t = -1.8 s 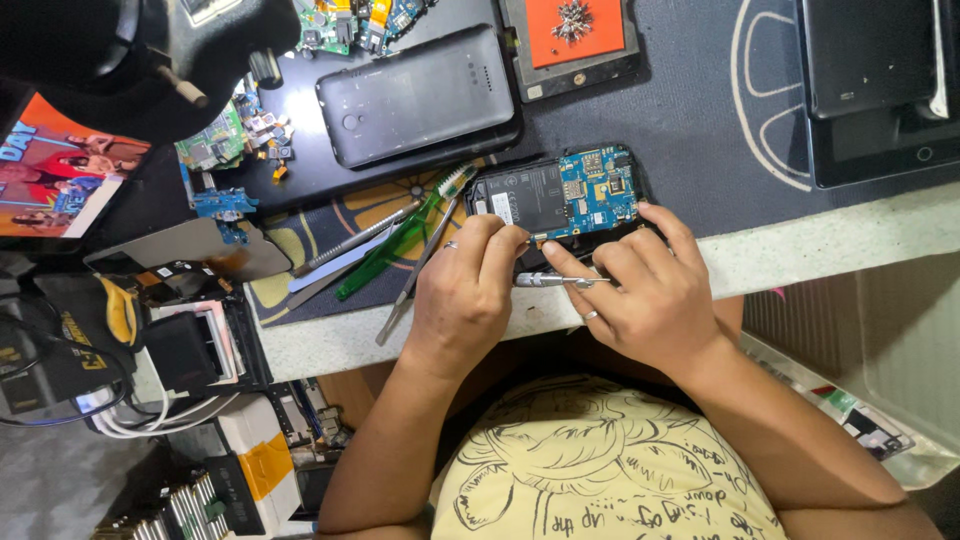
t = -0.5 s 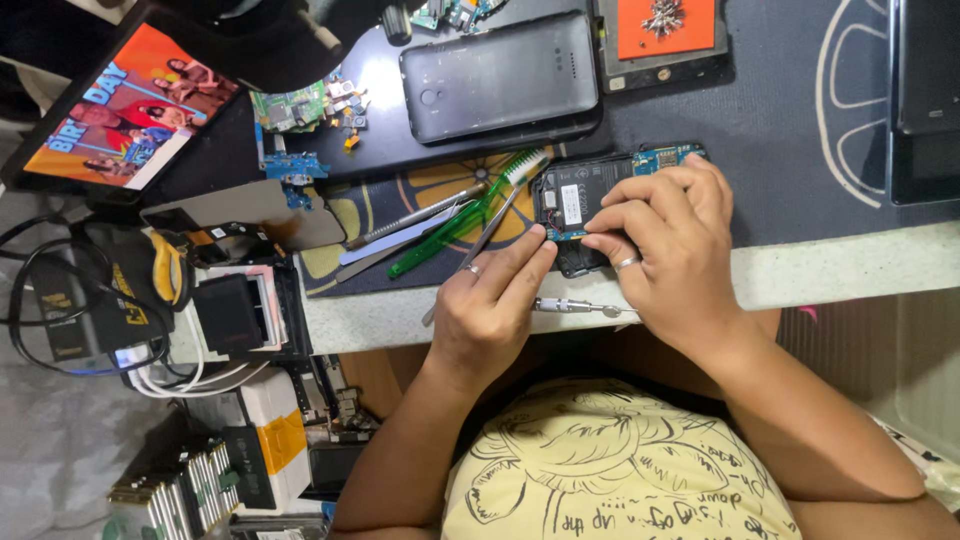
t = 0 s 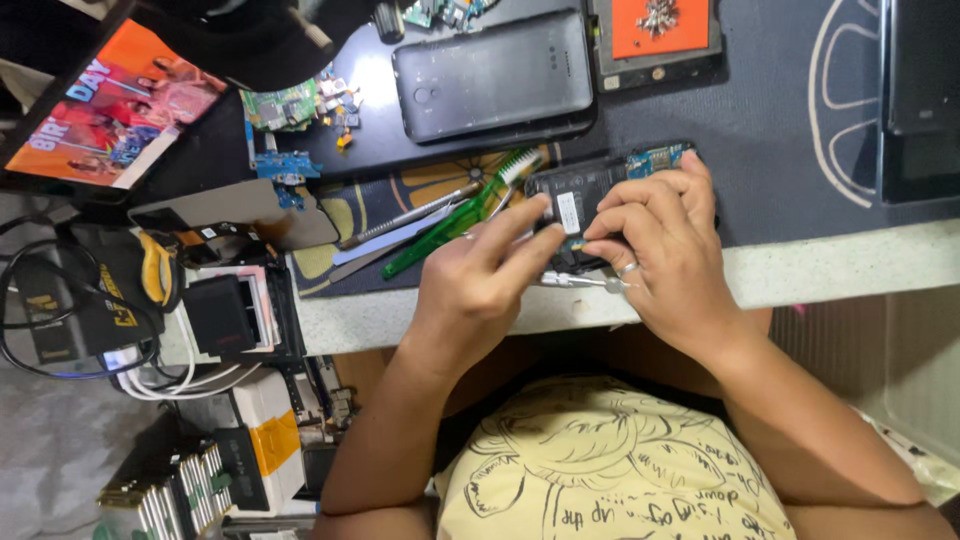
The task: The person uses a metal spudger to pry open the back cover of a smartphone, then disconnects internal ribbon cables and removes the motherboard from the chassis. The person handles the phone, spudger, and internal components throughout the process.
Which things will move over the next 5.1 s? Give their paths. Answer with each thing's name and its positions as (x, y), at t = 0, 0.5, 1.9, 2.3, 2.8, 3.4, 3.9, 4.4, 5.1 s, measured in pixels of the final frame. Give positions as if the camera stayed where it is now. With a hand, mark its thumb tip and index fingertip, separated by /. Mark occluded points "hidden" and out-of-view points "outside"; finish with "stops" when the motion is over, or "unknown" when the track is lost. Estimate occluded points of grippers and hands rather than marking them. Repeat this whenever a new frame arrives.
silver screwdriver with red cap: (558, 279) (571, 282) (584, 307) (604, 303) (592, 318) (570, 274) (561, 267) (574, 287) (578, 306)
left hand: (528, 259)/(555, 231) (542, 263)/(538, 261) (569, 269)/(552, 247) (576, 268)/(559, 259) (579, 285)/(567, 256) (537, 258)/(535, 249) (521, 251)/(539, 245) (556, 254)/(542, 247) (562, 279)/(533, 261)
right hand: (587, 250)/(601, 234) (588, 256)/(594, 242) (597, 256)/(604, 243) (602, 262)/(611, 246) (609, 263)/(604, 247) (580, 250)/(586, 238) (586, 254)/(593, 245) (587, 258)/(594, 247) (593, 268)/(598, 255)

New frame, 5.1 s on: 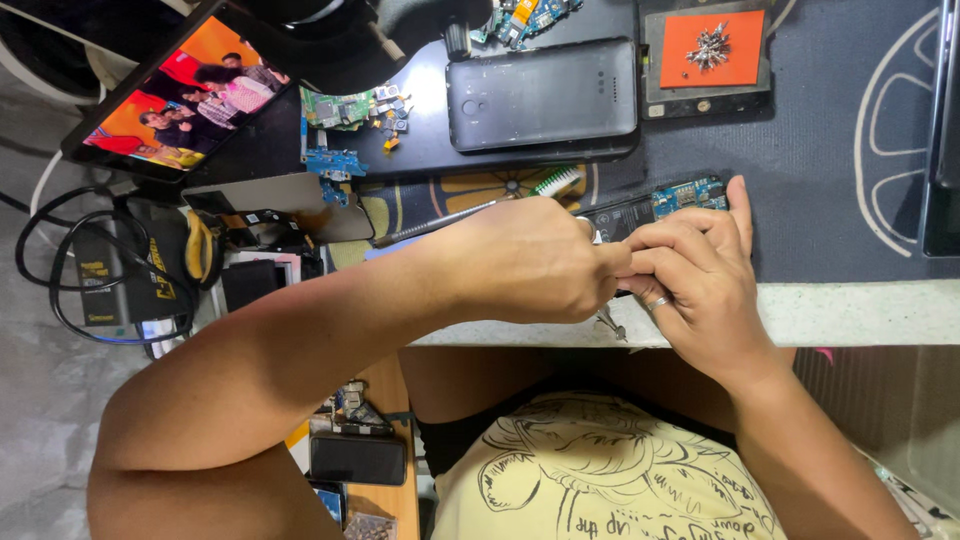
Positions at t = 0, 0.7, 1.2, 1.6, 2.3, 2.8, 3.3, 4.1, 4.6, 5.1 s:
opened smartphone with blue motherboard: (648, 218) (641, 221) (641, 218) (637, 214) (625, 220) (652, 221) (669, 221) (699, 239) (677, 233) (780, 236)
silver screwdriver with red cap: (606, 318) (600, 328) (600, 324) (572, 274) (525, 308) (599, 282) (595, 298) (596, 323) (497, 198) (615, 260)
black plastic phone midframe: hidden hidden hidden hidden (650, 269) (650, 269) (650, 269) (633, 242) (546, 114) (552, 84)
left hand: (592, 290)/(565, 270) (598, 291)/(575, 272) (593, 284)/(572, 271) (538, 253)/(552, 236) (537, 302)/(539, 293) (567, 272)/(593, 256) (577, 286)/(596, 268) (571, 305)/(581, 279) (474, 176)/(475, 171) (586, 251)/(590, 239)
right hand: (622, 282)/(628, 270) (620, 286)/(614, 272) (608, 276)/(604, 264) (606, 267)/(611, 257) (646, 265)/(671, 220) (696, 280)/(738, 190) (703, 289)/(782, 236) (677, 327)/(707, 315) (647, 322)/(665, 313) (774, 319)/(823, 317)

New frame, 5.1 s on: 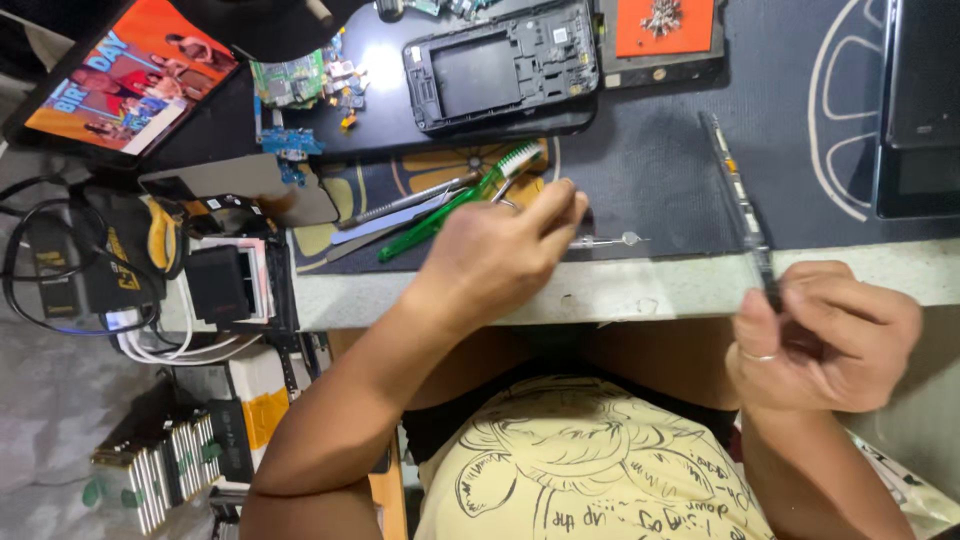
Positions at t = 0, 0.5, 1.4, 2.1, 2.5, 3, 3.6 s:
opened smartphone with blue motherboard: (742, 210) (631, 203) (642, 227) (640, 218) (640, 218) (640, 218) (630, 236)
silver screwdriver with red cap: (582, 241) (502, 114) (476, 242) (506, 248) (536, 266) (513, 259) (539, 219)
thin red wire: hidden hidden (488, 97) (488, 97) (482, 99) (482, 54) (469, 58)
left hand: (553, 233)/(556, 221) (454, 114)/(475, 75) (467, 256)/(418, 221) (526, 257)/(495, 273) (562, 261)/(548, 276) (543, 260)/(509, 268) (555, 226)/(532, 221)
right hand: (741, 295)/(789, 291) (578, 295)/(592, 278) (593, 280)/(639, 188) (584, 162)/(606, 108) (516, 105)/(530, 98) (565, 61)/(581, 54) (607, 235)/(601, 196)

